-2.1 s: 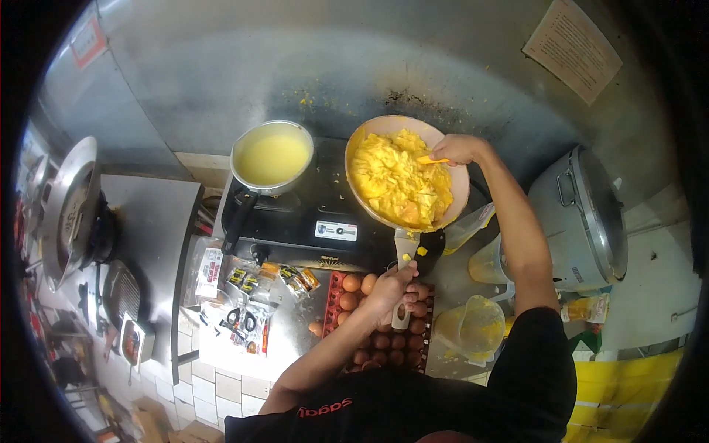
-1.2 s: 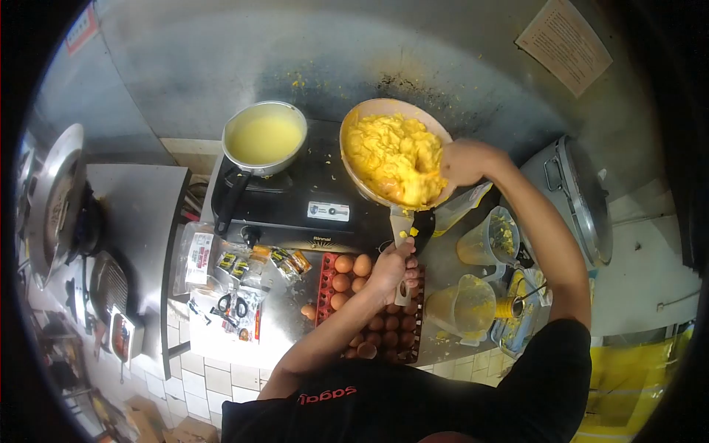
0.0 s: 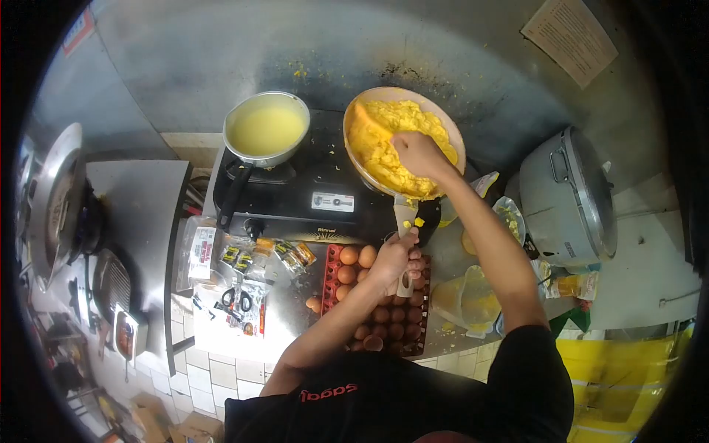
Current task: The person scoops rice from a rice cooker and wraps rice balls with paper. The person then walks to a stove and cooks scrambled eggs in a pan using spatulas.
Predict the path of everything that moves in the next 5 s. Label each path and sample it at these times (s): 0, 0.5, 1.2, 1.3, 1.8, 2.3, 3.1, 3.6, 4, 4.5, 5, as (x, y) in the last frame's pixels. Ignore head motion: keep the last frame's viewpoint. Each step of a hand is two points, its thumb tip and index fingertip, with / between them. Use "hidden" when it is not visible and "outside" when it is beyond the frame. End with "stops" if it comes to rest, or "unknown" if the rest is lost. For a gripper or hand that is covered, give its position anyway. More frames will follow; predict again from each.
orange spatula: (379, 130) (393, 118) (441, 125) (443, 134) (441, 179) (455, 176) (439, 141) (409, 153) (420, 155) (425, 153) (426, 130)
right hand: (403, 142)/(405, 150) (413, 132)/(421, 138) (469, 127)/(471, 132) (464, 148)/(469, 149) (458, 172)/(466, 173) (478, 170)/(480, 169) (450, 153)/(450, 153) (434, 159)/(437, 161) (448, 156)/(454, 159) (447, 149)/(453, 151) (443, 145)/(444, 143)

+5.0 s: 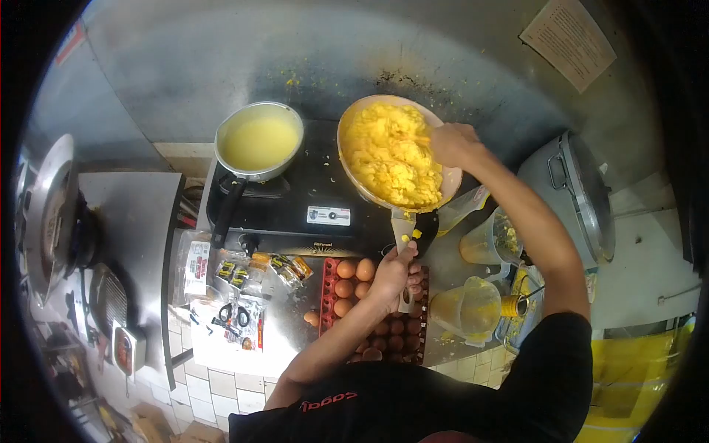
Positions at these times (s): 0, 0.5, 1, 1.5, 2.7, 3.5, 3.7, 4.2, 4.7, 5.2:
orange spatula: (423, 141) (428, 136) (433, 132) (437, 128) (466, 175) (402, 132) (443, 140) (399, 135) (415, 145) (407, 156)
beige frying pan with scrambled eggs: (399, 156) (396, 156) (398, 157) (397, 157) (399, 156) (398, 157) (400, 156) (407, 157) (413, 157) (403, 155)
right hand: (441, 156)/(442, 154) (444, 152)/(446, 152) (449, 144)/(457, 148) (449, 139)/(452, 142) (482, 175)/(481, 177) (410, 139)/(416, 150) (455, 148)/(460, 160) (410, 153)/(411, 168) (422, 155)/(426, 157) (437, 166)/(430, 161)

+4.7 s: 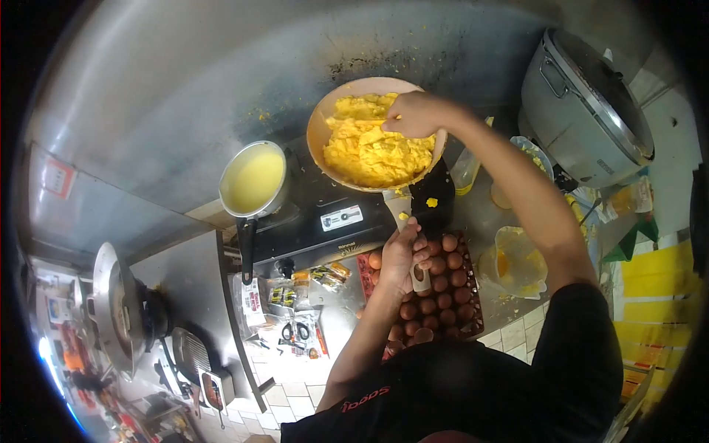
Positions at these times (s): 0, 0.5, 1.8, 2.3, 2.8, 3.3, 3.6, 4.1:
orange spatula: (377, 123) (365, 141) (317, 125) (375, 80) (350, 98) (372, 105) (400, 157) (394, 117)
beige frying pan with scrambled eggs: (377, 137) (367, 139) (370, 142) (372, 138) (370, 136) (369, 137) (360, 142) (352, 148)
right hand: (387, 130)/(395, 129) (397, 136)/(391, 134) (330, 104)/(340, 104) (400, 73)/(406, 74) (374, 95)/(367, 91) (396, 80)/(398, 81) (430, 145)/(430, 138) (418, 101)/(424, 98)

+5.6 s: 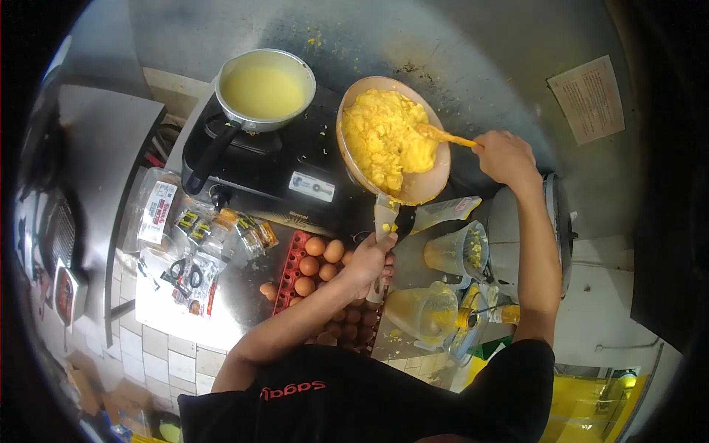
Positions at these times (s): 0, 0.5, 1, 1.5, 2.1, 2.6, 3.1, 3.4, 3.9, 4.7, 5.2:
orange spatula: (452, 138) (447, 183) (431, 166) (452, 155) (466, 153) (453, 148) (447, 134) (420, 118) (437, 136) (399, 145) (404, 125)
right hand: (480, 150)/(480, 150) (473, 191)/(472, 191) (462, 179)/(463, 177) (480, 175)/(478, 171) (492, 174)/(484, 171) (470, 153)/(465, 153) (478, 145)/(477, 154) (434, 128)/(431, 129) (472, 141)/(459, 135) (427, 158)/(429, 157) (430, 142)/(433, 142)

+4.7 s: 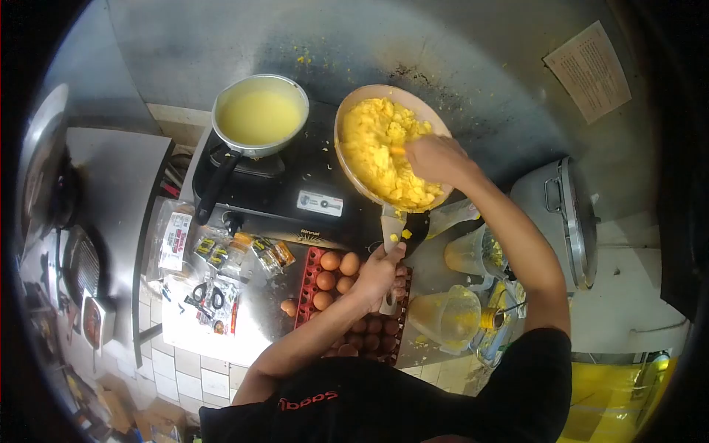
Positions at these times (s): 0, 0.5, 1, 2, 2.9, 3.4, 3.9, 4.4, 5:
orange spatula: (399, 152) (403, 130) (414, 145) (438, 176) (432, 138) (443, 110) (417, 201) (381, 99) (461, 148)
right hand: (429, 161)/(431, 160) (430, 143)/(434, 143) (459, 177)/(463, 173) (460, 172)/(462, 174) (454, 144)/(452, 142) (469, 124)/(468, 120) (435, 208)/(447, 210) (379, 109)/(386, 110) (478, 167)/(477, 162)

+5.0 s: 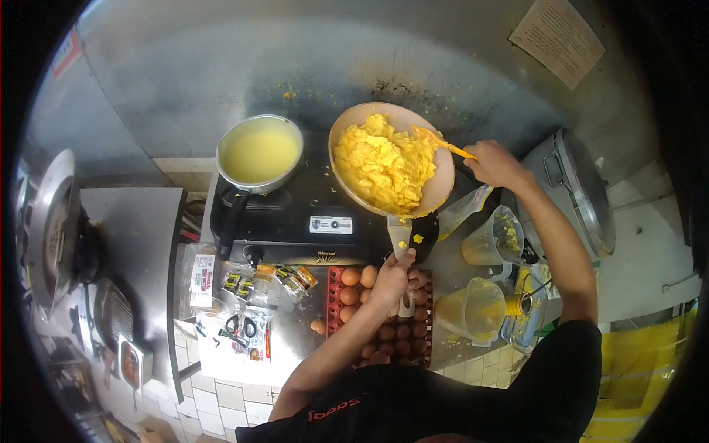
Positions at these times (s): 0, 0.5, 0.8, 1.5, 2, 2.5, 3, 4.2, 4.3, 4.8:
orange spatula: (449, 146) (399, 133) (401, 115) (441, 172) (423, 164) (410, 159) hidden (425, 116) (413, 104) (415, 114)
right hand: (468, 160)/(467, 156) (421, 140)/(407, 128) (421, 120)/(417, 118) (479, 173)/(486, 177) (447, 169)/(451, 169) (435, 168)/(439, 167) (446, 152)/(459, 154) (456, 116)/(463, 120) (436, 116)/(443, 118) (432, 129)/(440, 130)

